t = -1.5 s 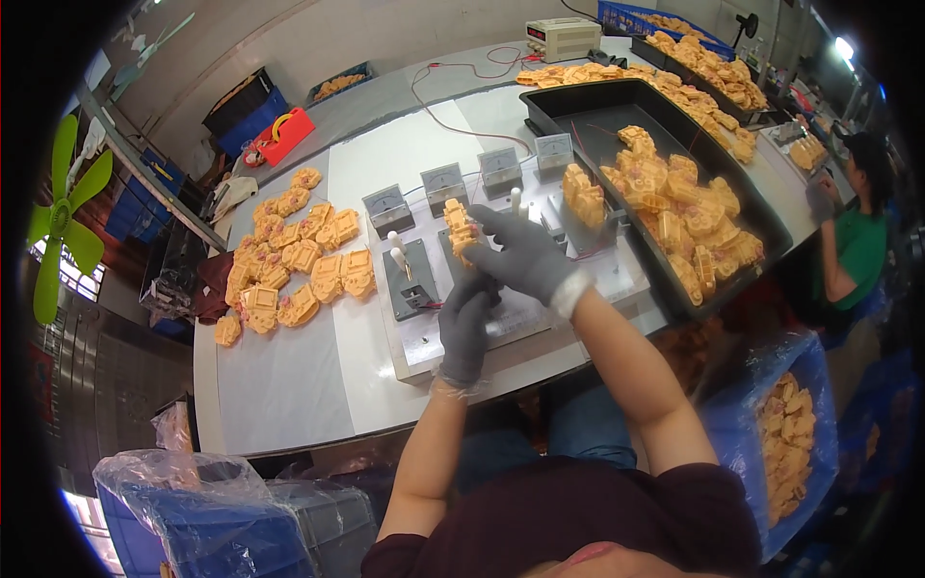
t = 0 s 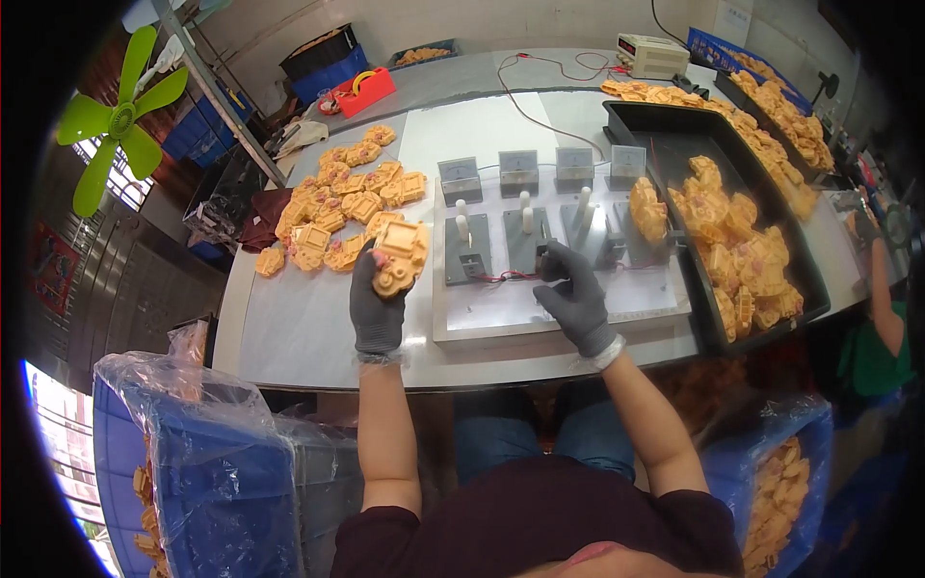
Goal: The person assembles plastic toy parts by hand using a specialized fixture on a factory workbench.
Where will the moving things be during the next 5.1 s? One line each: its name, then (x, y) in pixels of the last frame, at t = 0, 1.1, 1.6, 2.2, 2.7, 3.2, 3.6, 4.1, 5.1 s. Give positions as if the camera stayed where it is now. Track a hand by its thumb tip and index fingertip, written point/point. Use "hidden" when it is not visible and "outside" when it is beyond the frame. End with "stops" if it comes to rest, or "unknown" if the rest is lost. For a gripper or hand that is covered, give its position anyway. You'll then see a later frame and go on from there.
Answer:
yellow plastic toy gearbox: (397, 256) (370, 285) stops
yellow plastic toy gearbox: hidden (854, 293) (832, 339) (561, 328) (511, 343) (513, 318) (589, 340) (482, 341) (532, 193)
left hand: (371, 252)/(385, 235) (370, 278)/(359, 263) (495, 306)/(504, 281) (545, 358)/(517, 306) (480, 355)/(503, 325) (512, 334)/(532, 313) (498, 359)/(518, 328) (446, 358)/(469, 324) (547, 201)/(535, 177)
right hand: (538, 294)/(551, 246) (730, 280)/(756, 269) (834, 331)/(822, 331) (601, 370)/(610, 323) (652, 282)/(659, 290) (604, 338)/(610, 303) (610, 355)/(613, 327) (650, 300)/(656, 276) (542, 299)/(538, 264)

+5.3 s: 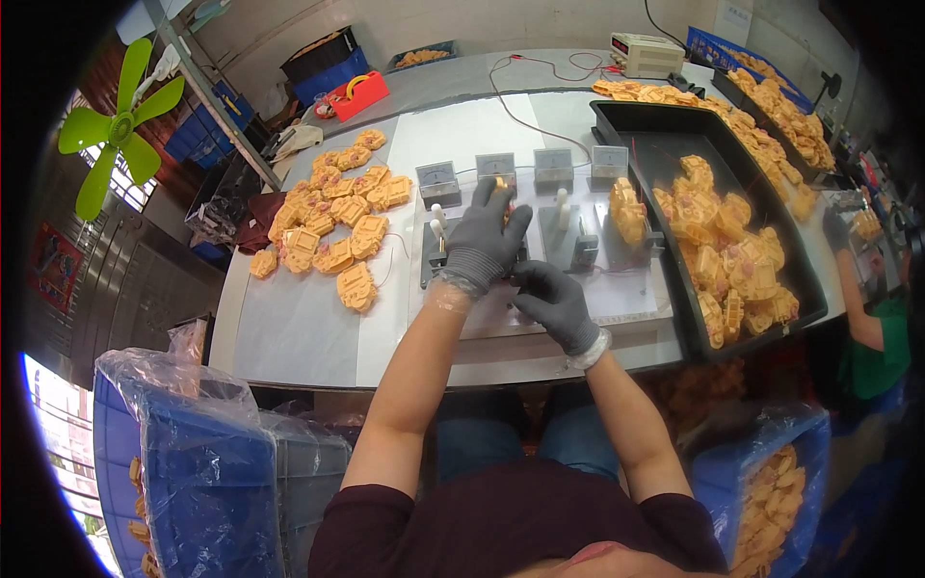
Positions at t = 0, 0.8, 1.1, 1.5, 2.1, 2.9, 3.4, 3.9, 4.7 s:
yellow plastic toy gearbox: (503, 201) (497, 221) stops
left hand: (522, 213)/(505, 191) (482, 279)/(485, 261) stops
right hand: (517, 304)/(512, 270) (512, 305)/(517, 285) (513, 302)/(517, 285) (514, 301)/(517, 285) (508, 315)/(510, 306) (507, 313)/(509, 302) (500, 304)/(512, 291) stops

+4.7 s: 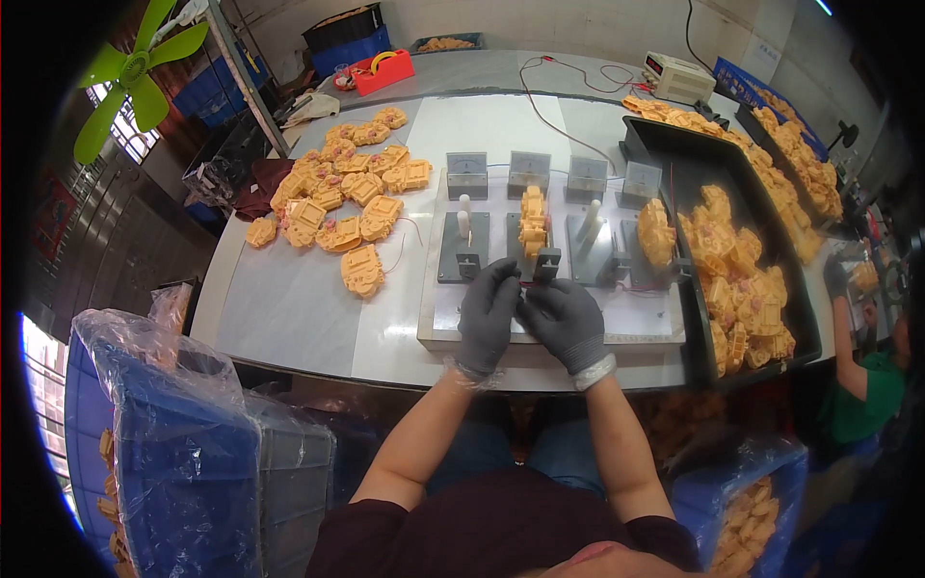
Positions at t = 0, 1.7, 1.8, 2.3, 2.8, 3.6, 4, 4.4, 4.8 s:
yellow plastic toy gearbox: (532, 221) (532, 221) (532, 221) (532, 221) (532, 221) (659, 444) (636, 459) (635, 449) (624, 452)
left hand: (510, 284)/(511, 265) (513, 286)/(515, 270) (515, 287)/(516, 271) (527, 289)/(523, 260) (529, 308)/(541, 276) (496, 273)/(506, 246) (473, 264)/(489, 240) (468, 258)/(483, 236) (467, 258)/(483, 236)
right hand: (522, 309)/(534, 298) (522, 312)/(532, 301) (523, 314)/(532, 301) (523, 320)/(529, 303) (545, 250)/(561, 210) (656, 458)/(674, 425) (634, 453)/(644, 451) (637, 440)/(639, 440) (626, 444)/(630, 443)

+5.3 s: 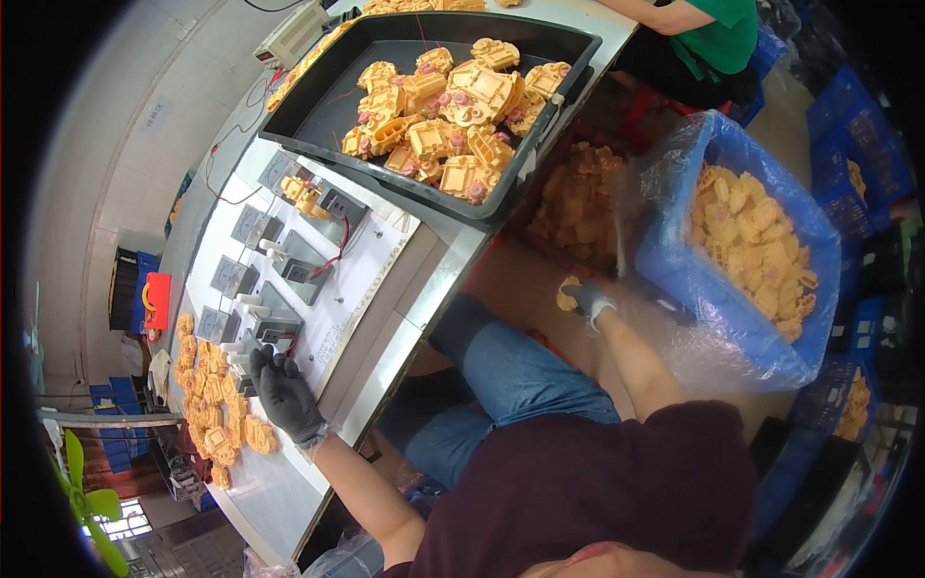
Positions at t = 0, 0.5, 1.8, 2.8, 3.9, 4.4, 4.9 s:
yellow plastic toy gearbox: (259, 435) (259, 435) (259, 435) (259, 435) (272, 450) (215, 353) (246, 293)
left hand: (262, 373)/(255, 350) (270, 353)/(262, 329) (270, 359)/(262, 335) (283, 410)/(272, 397) (266, 472)/(263, 451) (202, 372)/(196, 353) (268, 295)/(252, 283)
right hand: (562, 287)/(566, 285) (578, 286)/(582, 286) (568, 349)/(575, 336) (408, 343)/(394, 330) (383, 347)/(360, 331) (314, 333)/(287, 302) (307, 351)/(283, 331)

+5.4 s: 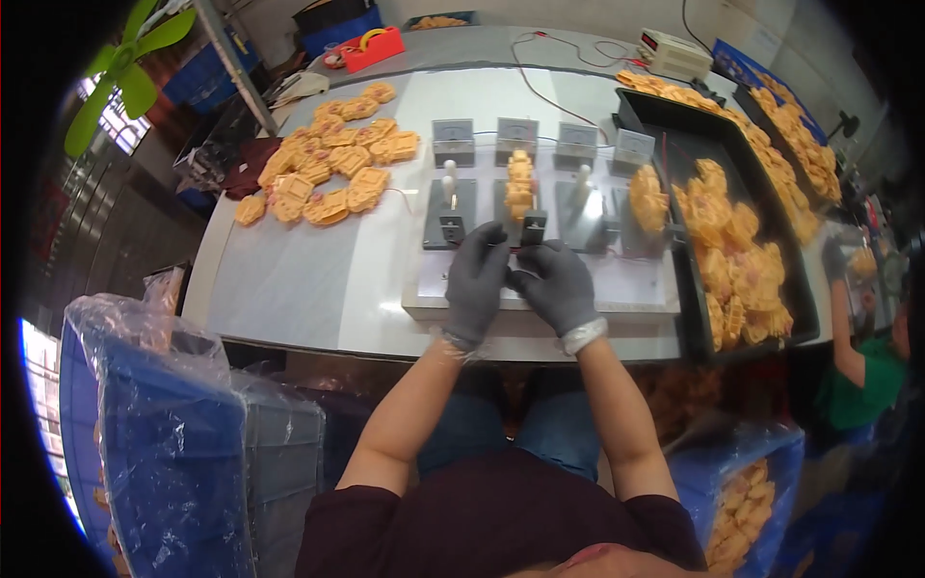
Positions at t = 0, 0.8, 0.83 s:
left hand: (500, 249)/(496, 230) (477, 252)/(480, 234) (462, 247)/(465, 230)
right hand: (513, 275)/(522, 259) (644, 274)/(650, 279) (645, 274)/(651, 279)

